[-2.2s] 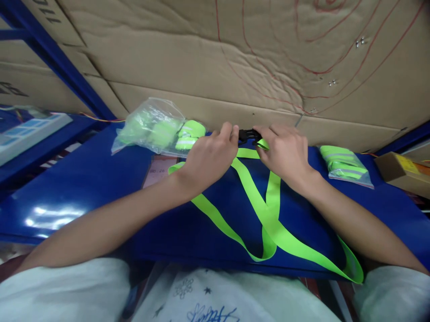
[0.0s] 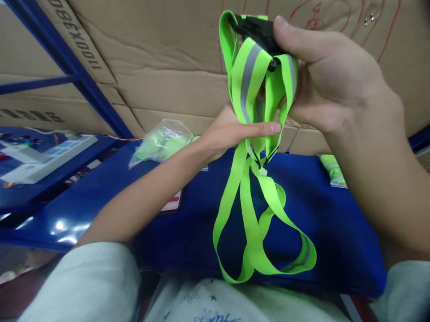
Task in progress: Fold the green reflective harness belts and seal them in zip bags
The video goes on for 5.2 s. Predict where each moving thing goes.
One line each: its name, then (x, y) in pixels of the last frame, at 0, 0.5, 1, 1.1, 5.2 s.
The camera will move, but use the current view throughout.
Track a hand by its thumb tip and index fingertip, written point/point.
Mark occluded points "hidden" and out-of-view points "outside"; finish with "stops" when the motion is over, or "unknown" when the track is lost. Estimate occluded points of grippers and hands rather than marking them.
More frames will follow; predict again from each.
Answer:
green reflective harness belt: (259, 157) (263, 160) (254, 153) (253, 162) (291, 194)
left hand: (283, 127)/(277, 107) (282, 132)/(282, 130) (264, 141)/(266, 136) (270, 146)/(271, 145) (280, 208)/(294, 178)
right hand: (270, 21)/(244, 37) (294, 26)/(285, 43) (319, 73)/(315, 84) (315, 81)/(303, 92) (413, 183)/(403, 192)

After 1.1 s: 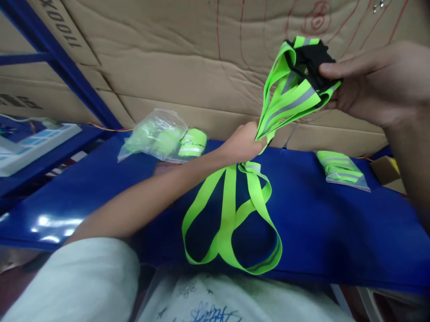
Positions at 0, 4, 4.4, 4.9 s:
green reflective harness belt: (252, 157) (288, 190) (269, 188) (264, 185)
left hand: (269, 141)/(270, 140) (277, 204)/(292, 174) (301, 199)/(296, 185) (304, 204)/(311, 195)
right hand: (321, 71)/(309, 82) (409, 181)/(397, 188) (376, 203)/(384, 216) (369, 208)/(368, 204)

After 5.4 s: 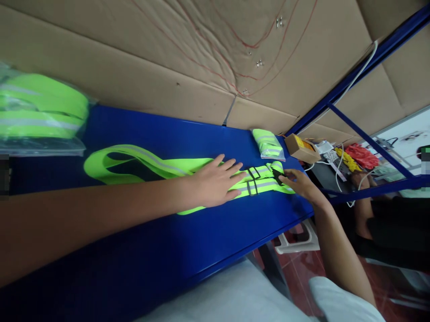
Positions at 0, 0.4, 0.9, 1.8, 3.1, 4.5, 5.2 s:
green reflective harness belt: (205, 174) (204, 176) (207, 184) (221, 187) (234, 186) (245, 186) (253, 186)
left hand: (240, 192)/(247, 174) (240, 195)/(248, 176) (245, 199)/(254, 177) (253, 206)/(258, 180) (254, 201)/(247, 173) (239, 185)/(241, 170) (217, 194)/(237, 185)

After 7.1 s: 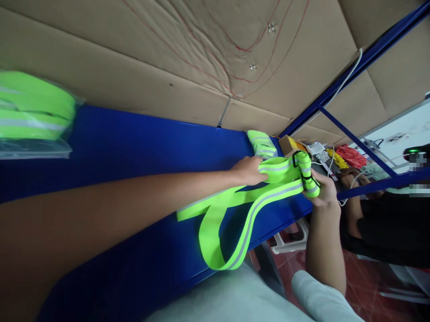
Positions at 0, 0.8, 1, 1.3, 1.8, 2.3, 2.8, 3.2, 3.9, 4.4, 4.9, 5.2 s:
green reflective harness belt: (262, 190) (258, 200) (258, 205) (257, 204) (252, 205) (251, 206) (254, 203) (250, 201) (247, 201) (243, 189) (242, 186) (246, 184)
left hand: (266, 177)/(263, 170) (260, 200)/(255, 173) (268, 214)/(269, 189) (258, 224)/(260, 196) (257, 220)/(265, 201) (247, 248)/(250, 218) (232, 227)/(235, 223) (226, 259)/(237, 225) (227, 248)/(236, 231) (233, 243)/(237, 213) (231, 214)/(248, 206) (232, 191)/(234, 189)

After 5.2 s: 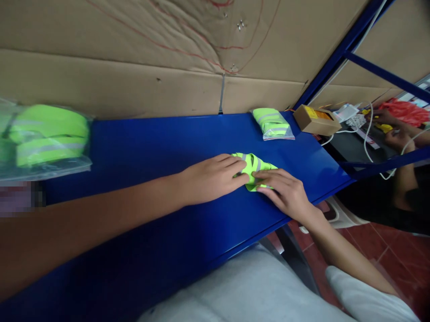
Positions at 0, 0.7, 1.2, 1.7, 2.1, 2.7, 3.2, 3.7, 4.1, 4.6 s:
green reflective harness belt: (254, 170) (256, 159) (260, 158) (269, 170) (243, 156) (236, 151) (238, 145) (230, 160) (232, 167) (233, 172)
clear plastic zip bag: (7, 116) (7, 116) (7, 116) (7, 116) (7, 116) outside (168, 154) (205, 165) (212, 166) (215, 171)
left hand: (239, 179)/(242, 177) (251, 162)/(255, 145) (257, 167)/(260, 149) (261, 172)/(274, 154) (240, 154)/(233, 138) (9, 133)/outside (145, 180)/(145, 124) (217, 191)/(221, 130) (227, 189)/(232, 142) (231, 189)/(236, 148)
right hand: (259, 192)/(255, 187) (254, 168)/(261, 147) (262, 161)/(265, 148) unknown

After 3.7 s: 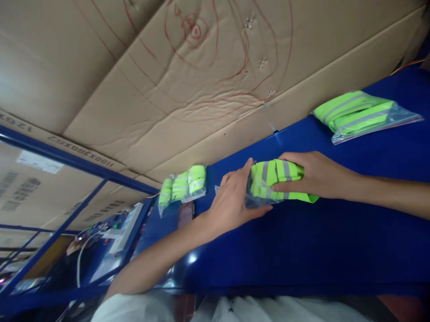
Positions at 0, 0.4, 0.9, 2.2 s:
green reflective harness belt: (277, 181) (281, 187) (281, 193) (251, 190)
clear plastic zip bag: (245, 191) (252, 191) (259, 194) (246, 191)
left hand: (270, 212)/(254, 159) (281, 211)/(270, 165) (286, 211)/(278, 168) (281, 215)/(272, 156)
right hand: (270, 188)/(278, 175) (272, 191)/(277, 180) (270, 186)/(271, 174) (271, 194)/(265, 188)

